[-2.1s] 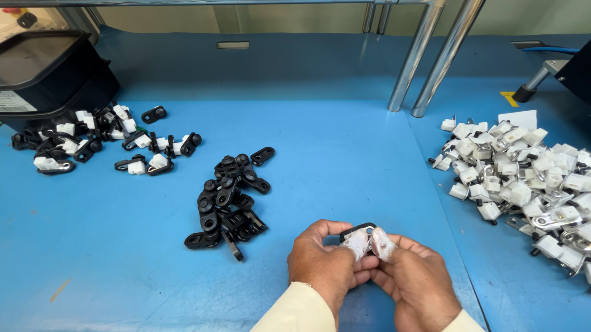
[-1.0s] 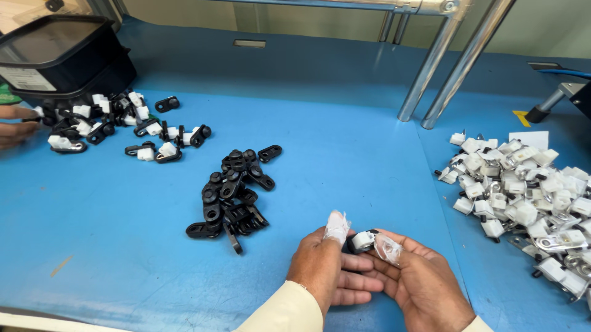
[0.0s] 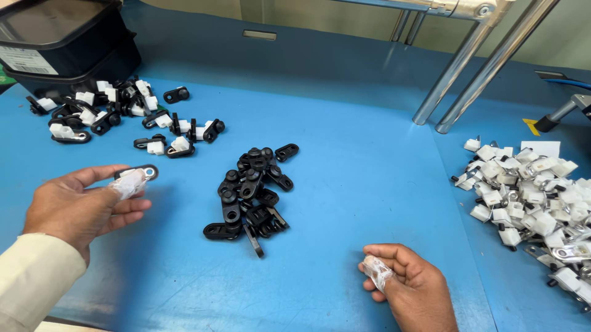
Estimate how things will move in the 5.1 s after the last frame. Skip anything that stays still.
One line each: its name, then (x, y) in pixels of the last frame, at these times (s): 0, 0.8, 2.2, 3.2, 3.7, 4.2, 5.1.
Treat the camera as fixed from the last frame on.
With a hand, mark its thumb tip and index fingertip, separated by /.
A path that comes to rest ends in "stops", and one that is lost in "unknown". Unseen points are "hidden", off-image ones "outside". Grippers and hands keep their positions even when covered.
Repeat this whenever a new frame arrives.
black oval rubber cover: (286, 151) (286, 151) (358, 238) (363, 258) (381, 263) (403, 281) (399, 289)
white switch with metal tab: (465, 182) (465, 182) (424, 232) (412, 248) (412, 242) (406, 263) (398, 271)
left hand: (125, 185)/(122, 176) (191, 187)/(199, 168) (349, 244)/(332, 251) (360, 243)/(351, 245) (368, 250)/(365, 249) (382, 265)/(384, 272) (383, 272)/(388, 266)
right hand: (368, 261)/(364, 254) (362, 261)/(360, 257) (439, 224)/(432, 210) (412, 255)/(417, 230) (418, 249)/(418, 227) (409, 270)/(415, 251) (401, 279)/(405, 260)

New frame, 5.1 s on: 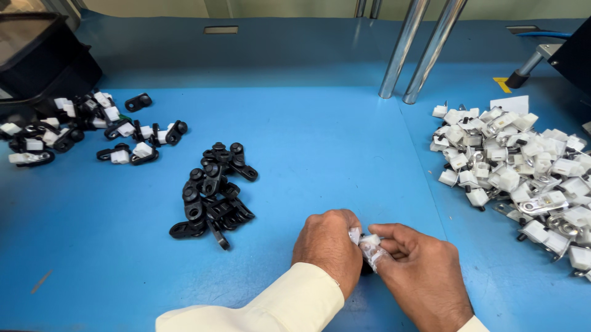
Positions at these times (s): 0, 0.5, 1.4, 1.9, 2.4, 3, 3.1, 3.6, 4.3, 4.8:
black oval rubber cover: (366, 260) (357, 247) (357, 256) (351, 247) (349, 258) (358, 259) (358, 258) (360, 271) (351, 268) (348, 258)
white switch with metal tab: (370, 243) (370, 241) (364, 242) (366, 240) (371, 243) (363, 243) (362, 240) (361, 256) (352, 251) (354, 249)
left hand: (351, 245)/(357, 239) (359, 254)/(357, 237) (349, 267)/(352, 259) (348, 256)/(342, 238) (343, 247)/(339, 243) (340, 252)/(334, 260) (343, 255)/(336, 260) (338, 251)/(340, 255) (338, 255)/(339, 241) (338, 269)/(344, 244)
right hand: (372, 250)/(376, 231) (385, 247)/(373, 228) (373, 238)/(366, 235) (374, 244)/(370, 227) (383, 255)/(378, 231) (372, 255)/(370, 225) (369, 253)/(370, 227) (378, 270)/(362, 242) (361, 261)/(355, 240) (365, 256)/(360, 239)

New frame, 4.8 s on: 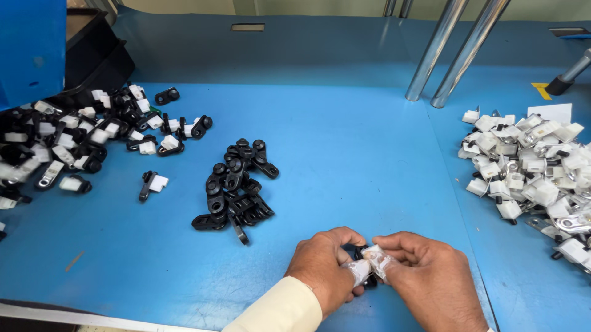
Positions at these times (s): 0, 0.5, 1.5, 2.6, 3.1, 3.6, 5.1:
black oval rubber cover: (365, 264) (366, 260) (366, 259) (361, 261) (349, 240) (354, 235) (344, 231)
white switch with metal tab: (372, 255) (372, 253) (372, 253) (368, 250) (357, 236) (354, 229) (344, 228)
left hand: (354, 275)/(362, 249) (360, 269)/(349, 264) (357, 262)/(347, 258) (340, 271)/(355, 247) (356, 257)/(347, 227) (358, 250)/(352, 219) (345, 246)/(341, 210)
right hand: (383, 263)/(378, 245) (379, 253)/(380, 242) (378, 254)/(378, 242) (380, 237)/(374, 240) (365, 230)/(365, 227) (369, 230)/(364, 245) (378, 257)/(362, 228)

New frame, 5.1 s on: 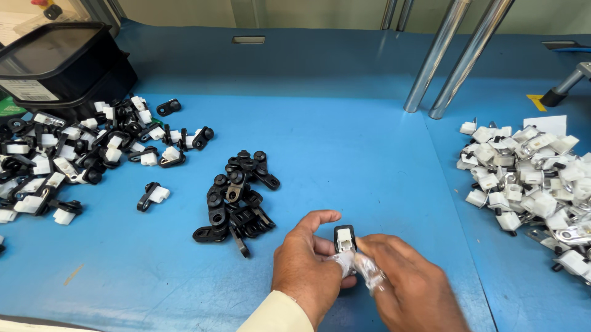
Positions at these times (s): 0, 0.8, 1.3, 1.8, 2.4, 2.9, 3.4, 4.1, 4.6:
black oval rubber cover: (344, 243) (354, 246) (355, 244) (354, 242) (355, 234) (352, 232) (349, 232) (362, 242) (363, 231)
white switch with metal tab: (344, 240) (357, 242) (358, 241) (356, 239) (356, 232) (352, 229) (349, 229) (362, 244) (364, 239)
left hand: (346, 259)/(342, 222) (352, 265)/(352, 234) (352, 264)/(356, 233) (351, 262)/(353, 233) (355, 253)/(352, 225) (351, 250)/(345, 224) (352, 248)/(340, 223) (352, 245)/(362, 233) (360, 246)/(360, 227)
right hand: (379, 270)/(362, 240) (376, 251)/(364, 251) (376, 246)/(364, 249) (377, 245)/(365, 246) (383, 245)/(370, 246) (379, 245)/(366, 244) (374, 241)/(364, 240) (388, 237)/(375, 236) (391, 236)/(379, 238)

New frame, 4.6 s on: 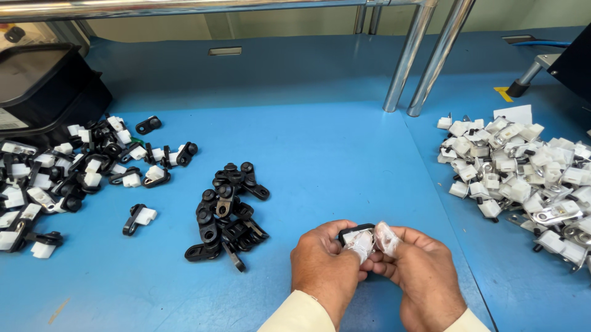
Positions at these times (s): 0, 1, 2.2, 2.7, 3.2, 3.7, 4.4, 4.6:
black oval rubber cover: (357, 231) (366, 237) (376, 226) (376, 233) (378, 235) (369, 227) hidden hidden
white switch with metal tab: (358, 240) (364, 244) (375, 235) (370, 234) (377, 242) (373, 232) hidden hidden
left hand: (356, 247)/(354, 228) (360, 242)/(366, 237) (367, 229)/(374, 231) (368, 233)/(380, 241) (378, 244)/(375, 241) (356, 247)/(361, 223) (47, 217)/(27, 203) (81, 219)/(56, 206)
right hand: (384, 234)/(373, 237) (389, 248)/(377, 237) (403, 232)/(385, 243) (404, 229)/(386, 244) (400, 234)/(383, 241) (400, 234)/(385, 229) (347, 246)/(345, 243) (349, 247)/(346, 241)

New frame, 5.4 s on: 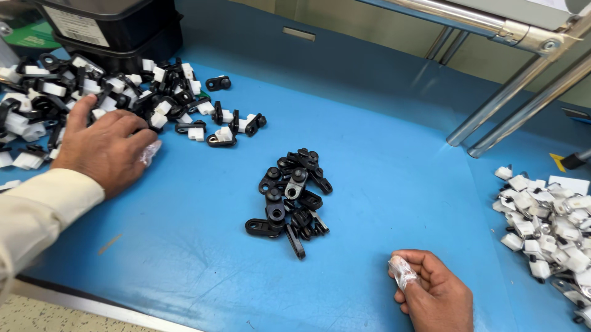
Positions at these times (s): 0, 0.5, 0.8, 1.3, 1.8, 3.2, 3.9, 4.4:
pile of black and white assembled switches: (88, 106) (89, 99) (61, 118) (112, 116) stops
white switch with metal tab: hidden hidden hidden hidden hidden (524, 223) (448, 250) (443, 261)
left hand: (144, 154)/(149, 138) (125, 155)/(148, 131) (42, 176)/(21, 135) outside outside (326, 296)/(334, 291) (323, 172)/(332, 157) (361, 184)/(361, 178)
right hand: (396, 265)/(394, 260) (400, 261)/(397, 257) (394, 252)/(390, 247) (391, 250)/(379, 241) (386, 252)/(377, 252) (532, 232)/(536, 226) (459, 255)/(456, 239) (450, 272)/(454, 247)

